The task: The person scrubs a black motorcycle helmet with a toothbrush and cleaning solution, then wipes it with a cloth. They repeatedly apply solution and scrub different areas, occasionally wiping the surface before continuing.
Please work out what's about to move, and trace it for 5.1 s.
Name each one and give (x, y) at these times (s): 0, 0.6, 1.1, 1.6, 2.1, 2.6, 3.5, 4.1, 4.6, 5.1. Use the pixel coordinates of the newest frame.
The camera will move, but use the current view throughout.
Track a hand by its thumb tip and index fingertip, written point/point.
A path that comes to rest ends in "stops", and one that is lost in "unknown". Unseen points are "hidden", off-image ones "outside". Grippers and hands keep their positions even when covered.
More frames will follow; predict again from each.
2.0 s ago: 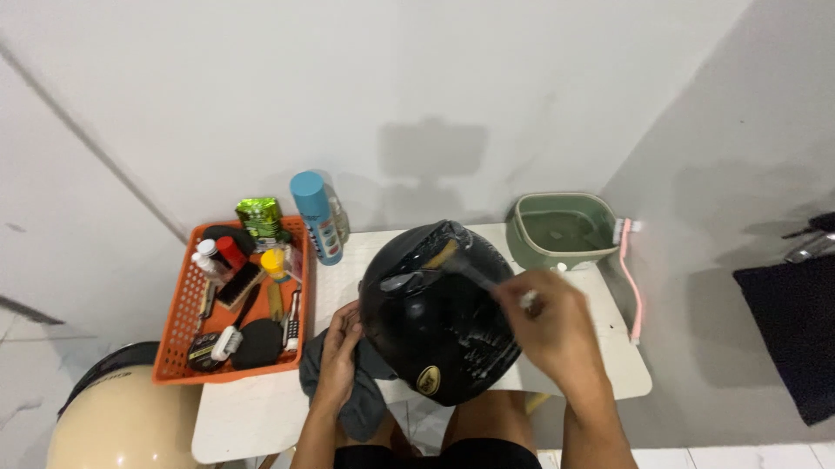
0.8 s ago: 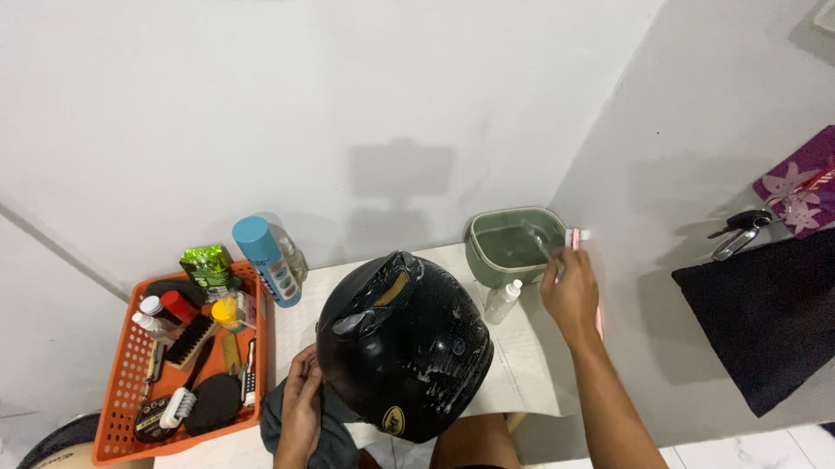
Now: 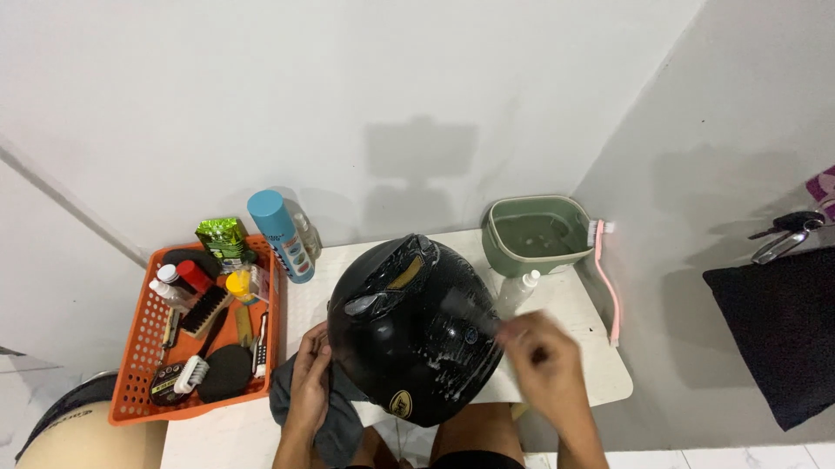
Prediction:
clear toothbrush: (485, 323) (502, 322) (516, 347) (510, 353) (514, 353) (512, 337) (422, 347) (447, 297) (417, 286) (411, 286)
right hand: (498, 343)/(491, 338) (505, 342)/(500, 341) (523, 367)/(517, 367) (517, 378)/(514, 383) (518, 377)/(517, 389) (515, 361)/(511, 365) (459, 347)/(450, 344) (462, 321)/(456, 314) (438, 301)/(432, 299) (434, 293)/(429, 289)

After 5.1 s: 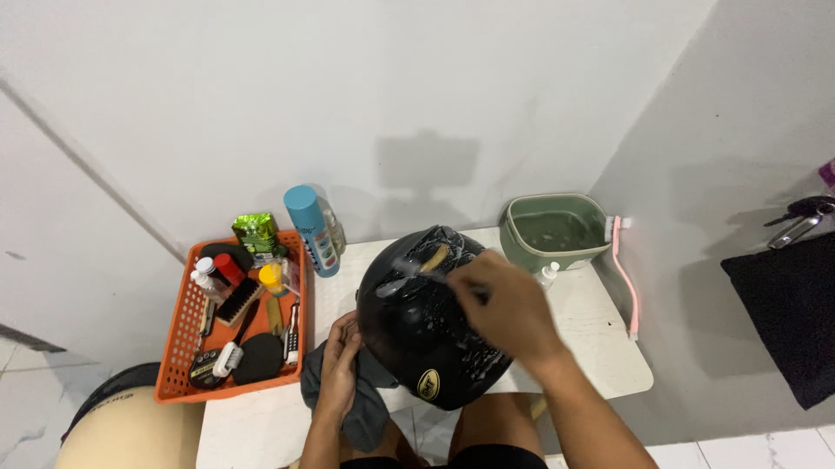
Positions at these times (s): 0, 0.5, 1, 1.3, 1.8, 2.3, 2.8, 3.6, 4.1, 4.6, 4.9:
clear toothbrush: (432, 275) (470, 262) (423, 299) (408, 315) (420, 290) (449, 309) (430, 319) (476, 303) (478, 250) (514, 289) (513, 312)
right hand: (454, 282)/(449, 278) (490, 267)/(484, 267) (455, 306)/(449, 305) (432, 322)/(432, 327) (440, 302)/(437, 299) (477, 316)/(470, 314) (458, 326)/(453, 321) (498, 310)/(501, 316) (493, 266)/(485, 266) (517, 314)/(515, 315) (519, 334)/(515, 333)

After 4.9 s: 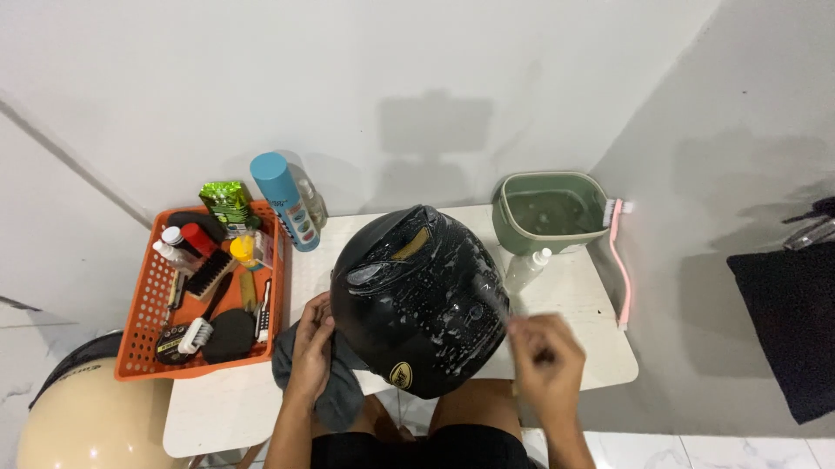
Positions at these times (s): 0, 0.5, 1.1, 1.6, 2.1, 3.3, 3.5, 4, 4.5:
clear toothbrush: (500, 310) (517, 351) (500, 380) (499, 370) (522, 363) (573, 260) (570, 271) stops
dark gray cloth: (334, 383) (334, 383) (334, 383) (334, 383) (334, 383) (320, 361) (322, 375) (360, 442) (472, 334)
left hand: (333, 317)/(334, 293) (331, 319)/(332, 296) (325, 305)/(327, 283) (320, 304)/(322, 281) (326, 312)/(330, 290) (344, 385)/(326, 359) (318, 382)/(321, 374) (313, 460)/(309, 454) (397, 323)/(446, 312)
right hand: (505, 333)/(501, 330) (520, 360)/(523, 373) (508, 358)/(506, 368) (513, 350)/(516, 365) (522, 357)/(520, 372) (566, 273)/(572, 268) (573, 295)/(588, 286) outside/(406, 401) (524, 311)/(509, 275)

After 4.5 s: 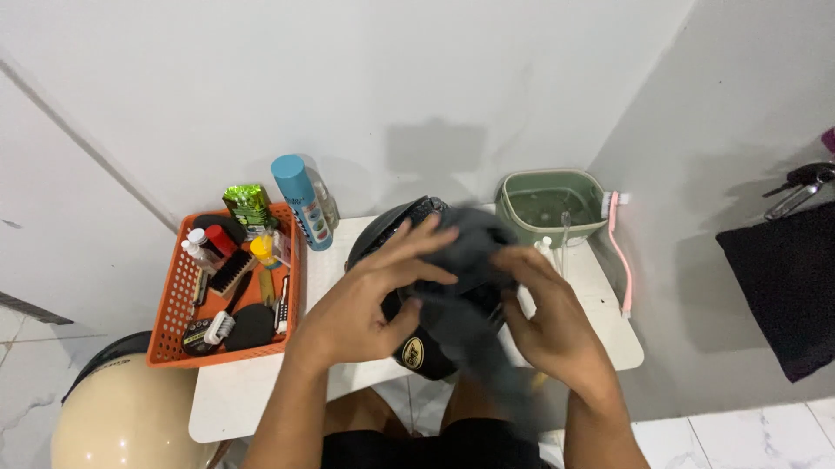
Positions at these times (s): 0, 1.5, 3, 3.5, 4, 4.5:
dark gray cloth: (470, 293) (411, 278) (400, 272) (408, 284) (472, 288) (457, 374)
left hand: (404, 291)/(447, 278) (356, 249)/(383, 230) (333, 262)/(374, 230) (336, 266)/(362, 220) (358, 244)/(368, 222) (350, 275)/(354, 240)
right hand: (520, 286)/(504, 252) (420, 356)/(400, 324) (372, 335)/(359, 279) (427, 243)/(429, 216) (516, 276)/(514, 258) (419, 440)/(425, 386)

